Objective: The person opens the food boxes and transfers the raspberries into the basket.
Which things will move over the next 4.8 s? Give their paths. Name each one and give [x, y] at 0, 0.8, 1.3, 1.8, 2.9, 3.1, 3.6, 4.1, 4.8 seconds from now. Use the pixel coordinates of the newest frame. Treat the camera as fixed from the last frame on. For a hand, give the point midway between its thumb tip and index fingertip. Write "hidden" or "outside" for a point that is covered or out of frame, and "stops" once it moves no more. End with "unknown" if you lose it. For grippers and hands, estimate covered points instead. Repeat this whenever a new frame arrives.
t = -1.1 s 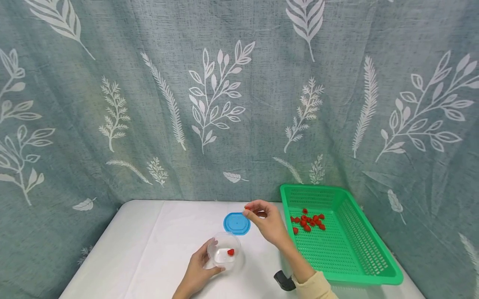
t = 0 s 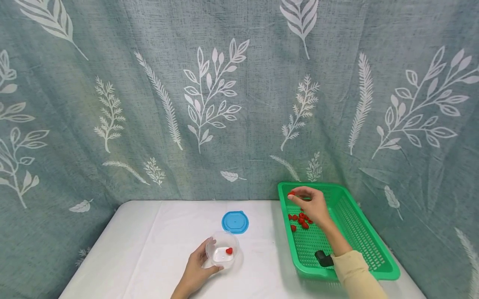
red raspberry: [291, 194] [299, 201] [289, 212] stops
red raspberry: [229, 251] [229, 251] [229, 251] [229, 251] [229, 251] [228, 250] [227, 249] [226, 243] [232, 237]
right hand: [294, 193] [302, 201] [302, 204] [291, 178] [230, 246] [233, 246] [234, 248] [232, 243] [236, 235]

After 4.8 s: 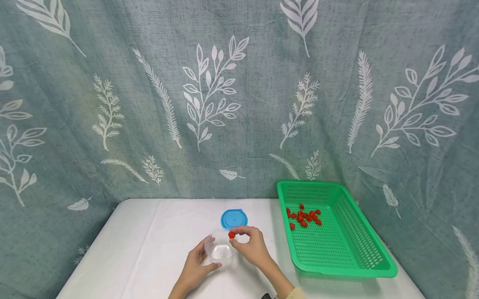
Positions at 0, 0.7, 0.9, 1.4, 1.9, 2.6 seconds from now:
red raspberry: [231, 235] [240, 246] [249, 238] [290, 199] [313, 195] hidden
right hand: [236, 233] [243, 243] [252, 236] [294, 200] [315, 194] unknown

